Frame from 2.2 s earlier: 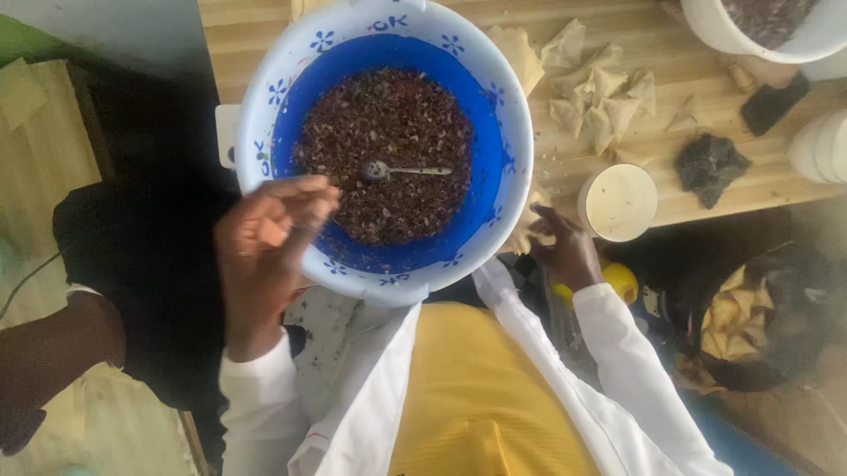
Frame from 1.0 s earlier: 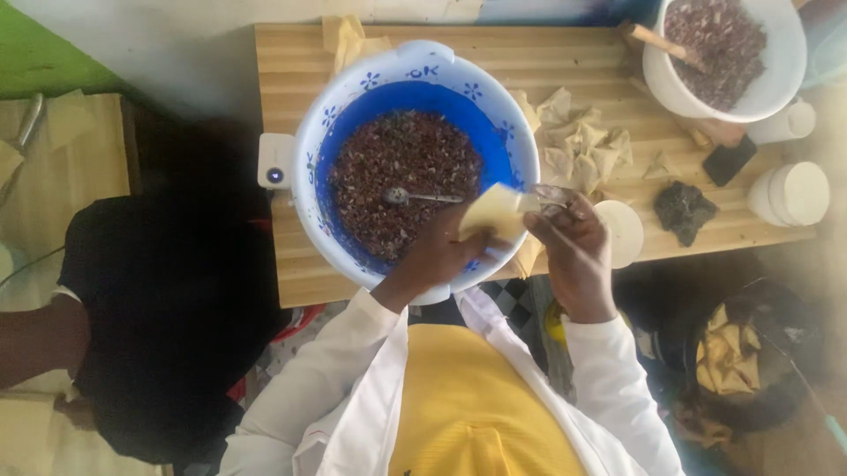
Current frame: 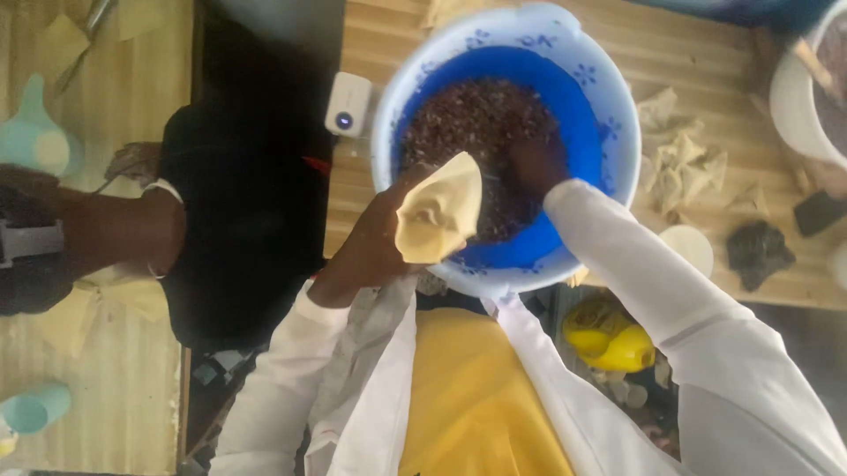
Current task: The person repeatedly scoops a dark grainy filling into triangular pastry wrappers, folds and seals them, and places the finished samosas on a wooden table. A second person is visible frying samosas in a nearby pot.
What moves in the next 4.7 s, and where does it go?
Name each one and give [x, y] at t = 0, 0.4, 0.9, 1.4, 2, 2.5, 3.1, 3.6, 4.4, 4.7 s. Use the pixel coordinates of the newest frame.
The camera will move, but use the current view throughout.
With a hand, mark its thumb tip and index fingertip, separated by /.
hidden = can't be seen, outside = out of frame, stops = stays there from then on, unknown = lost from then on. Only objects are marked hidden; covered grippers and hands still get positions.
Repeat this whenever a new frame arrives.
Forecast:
small metal spoon: hidden hidden hidden [493, 244] [579, 214] [582, 214] [550, 208] [513, 201] stops
triangular samosa pastry wrapper: [438, 212] [424, 207] [426, 206] [447, 208] [531, 210] [489, 213] [520, 224] [534, 250] [546, 205] [545, 182]
left hand: [454, 251]/[441, 165] [432, 248]/[419, 167] [434, 252]/[418, 155] [447, 257]/[440, 166] [547, 249]/[556, 181] [504, 256]/[486, 170] [535, 269]/[538, 229] [542, 264]/[560, 244] [545, 215]/[545, 192] [545, 194]/[545, 162]
right hand: [516, 143]/[509, 116] [513, 179]/[509, 176] [492, 235]/[485, 229] [503, 247]/[490, 238] [619, 249]/[612, 219] [592, 250]/[605, 196] [563, 274]/[561, 219] [557, 280]/[566, 243] [625, 280]/[646, 261] [614, 268]/[638, 258]

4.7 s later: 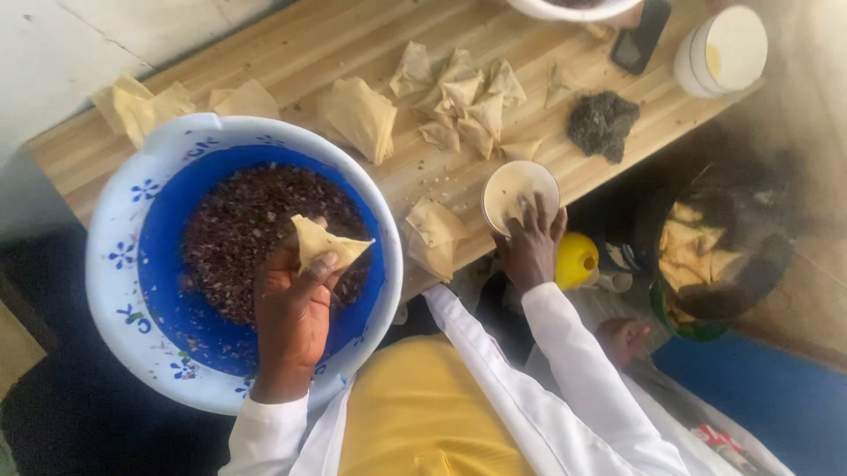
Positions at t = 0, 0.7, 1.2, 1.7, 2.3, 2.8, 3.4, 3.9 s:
triangular samosa pastry wrapper: [327, 246] [384, 323] [325, 309] [496, 144] [456, 144] hidden hidden hidden
triangular samosa pastry wrapper: [434, 237] [434, 237] [434, 237] [434, 237] [434, 237] [375, 255] [252, 313] [226, 381]
left hand: [331, 259]/[317, 228] [399, 362]/[385, 297] [323, 306]/[316, 259] [503, 160]/[487, 142] [472, 182]/[463, 150] [373, 274]/[372, 244] [293, 410]/[259, 303] [226, 391]/[197, 355]
right hand: [496, 237]/[508, 217] [412, 438]/[387, 339] [360, 355]/[371, 358] [515, 237]/[545, 200] [465, 199]/[469, 187] [388, 258]/[382, 216] [328, 225]/[322, 216] [355, 244]/[340, 239]

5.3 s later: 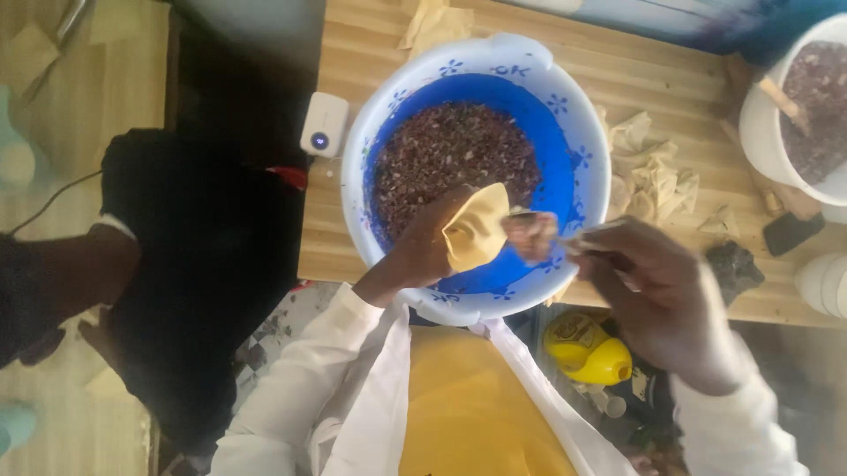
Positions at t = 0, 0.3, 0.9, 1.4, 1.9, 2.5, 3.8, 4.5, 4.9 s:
small metal spoon: [556, 241] [569, 223] [474, 171] stops
triangular samosa pastry wrapper: [475, 229] [495, 245] [489, 236] [498, 273] [499, 231] [521, 235] [717, 196] hidden hidden
triangular samosa pastry wrapper: hidden hidden hidden hidden [577, 252] [577, 252] [577, 252] [577, 252] [540, 235]
left hand: [483, 251]/[484, 191] [505, 270]/[512, 209] [509, 275]/[525, 227] [516, 312]/[547, 269] [516, 239]/[519, 216] [556, 251]/[560, 222] [704, 213]/[720, 197] [613, 209]/[622, 200] [540, 240]/[543, 221]
right hand: [585, 268]/[578, 247] [589, 263]/[591, 233] [527, 288]/[512, 233] [530, 306]/[526, 277] [620, 270]/[630, 254] [625, 279]/[649, 267] [629, 283]/[654, 264] [666, 217]/[683, 203] [605, 249]/[614, 218]

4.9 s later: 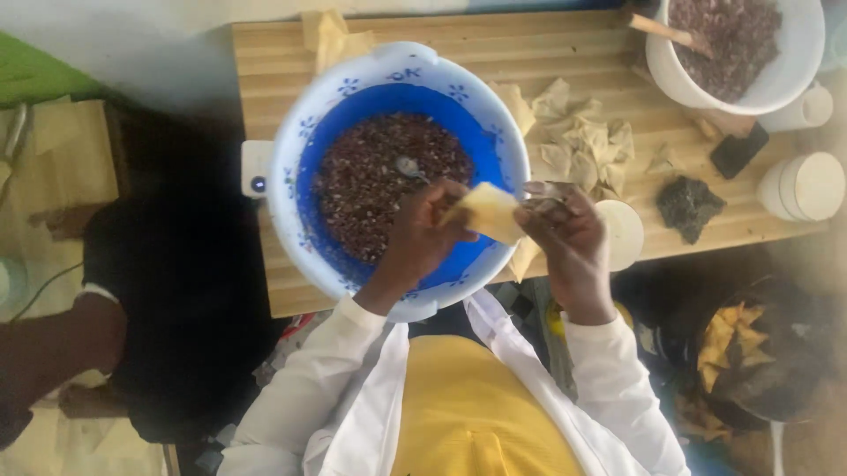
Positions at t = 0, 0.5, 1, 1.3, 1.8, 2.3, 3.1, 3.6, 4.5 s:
small metal spoon: [416, 173] [416, 173] [416, 173] [427, 153] [426, 182] [424, 226] [432, 215] [436, 209] [408, 240]
triangular samosa pastry wrapper: [487, 212] [432, 235] [429, 221] [368, 222] [343, 225] [358, 214] [414, 235] [378, 216] [338, 200]
left hand: [476, 214]/[476, 196] [438, 243]/[429, 198] [416, 253]/[414, 179] [367, 255]/[334, 178] [335, 258]/[303, 182] [359, 239]/[339, 179] [410, 265]/[397, 198] [377, 250]/[355, 188] [333, 238]/[301, 163]
right hand: [528, 209]/[533, 180] [449, 243]/[448, 217] [426, 189]/[422, 154] [447, 164]/[451, 158] [445, 222]/[443, 214] [459, 235]/[446, 221] [454, 217]/[449, 184] [423, 178]/[423, 167] [439, 245]/[431, 240]

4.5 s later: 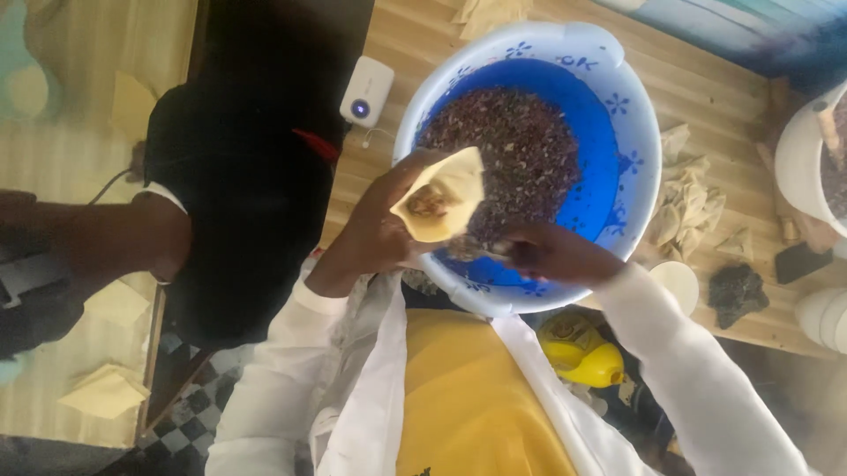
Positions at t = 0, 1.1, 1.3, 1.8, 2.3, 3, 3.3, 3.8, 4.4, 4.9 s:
small metal spoon: [487, 251] [524, 185] stops
triangular samosa pastry wrapper: [441, 197] [544, 251] [554, 262] [578, 286] [590, 253] [637, 258] [677, 318] [654, 291] [703, 181] [718, 201]
triangular samosa pastry wrapper: hidden hidden hidden hidden [615, 273] [615, 273] [615, 273] [615, 273] [615, 273] [584, 268]
left hand: [454, 245]/[451, 161] [546, 289]/[548, 237] [544, 289]/[552, 262] [573, 315]/[600, 278] [580, 256]/[584, 234] [627, 273]/[641, 251] [644, 318]/[689, 291] [658, 307]/[658, 272] [682, 215]/[705, 202] [688, 247]/[697, 223]
right hand: [515, 264]/[503, 255] [578, 303]/[583, 251] [556, 321]/[544, 263] [589, 314]/[606, 287] [631, 311]/[649, 294] [741, 314]/[757, 287] [801, 418]/[832, 357] [631, 313]/[683, 282] [595, 284]/[611, 267] [564, 277]/[569, 260]

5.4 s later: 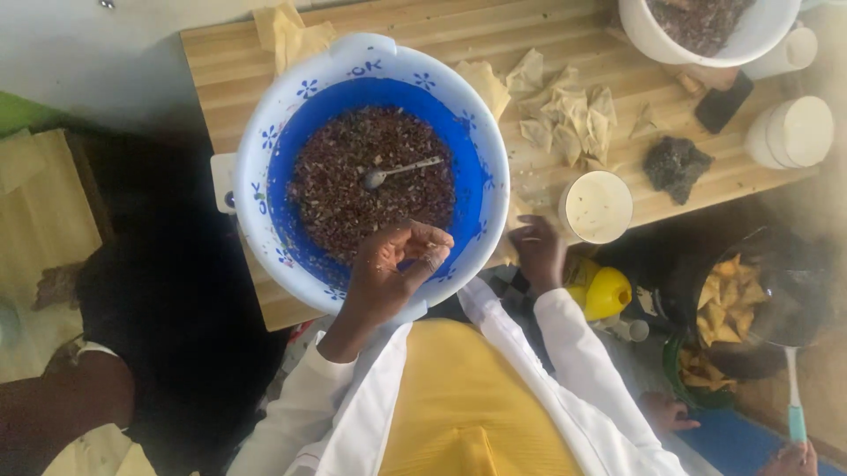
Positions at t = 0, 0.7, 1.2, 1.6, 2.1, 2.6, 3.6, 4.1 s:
small metal spoon: [401, 169] [401, 169] [406, 178] [409, 184] [418, 216] [425, 242] [463, 211] hidden
triangular samosa pastry wrapper: [511, 238] [483, 204] [426, 256] [366, 275] [275, 290] [281, 272] [426, 280] [406, 248]
left hand: [442, 254]/[445, 245] [468, 214]/[466, 190] [446, 245]/[413, 189] [406, 296]/[392, 228] [321, 314]/[306, 239] [316, 307]/[300, 224] [463, 311]/[456, 215] [452, 285]/[451, 248]
right hand: [513, 236]/[521, 221] [510, 206]/[519, 173] [477, 231]/[472, 194] [413, 161]/[409, 149] [457, 203]/[454, 202] [452, 244]/[437, 244] [477, 257]/[491, 197] [473, 288]/[457, 235]

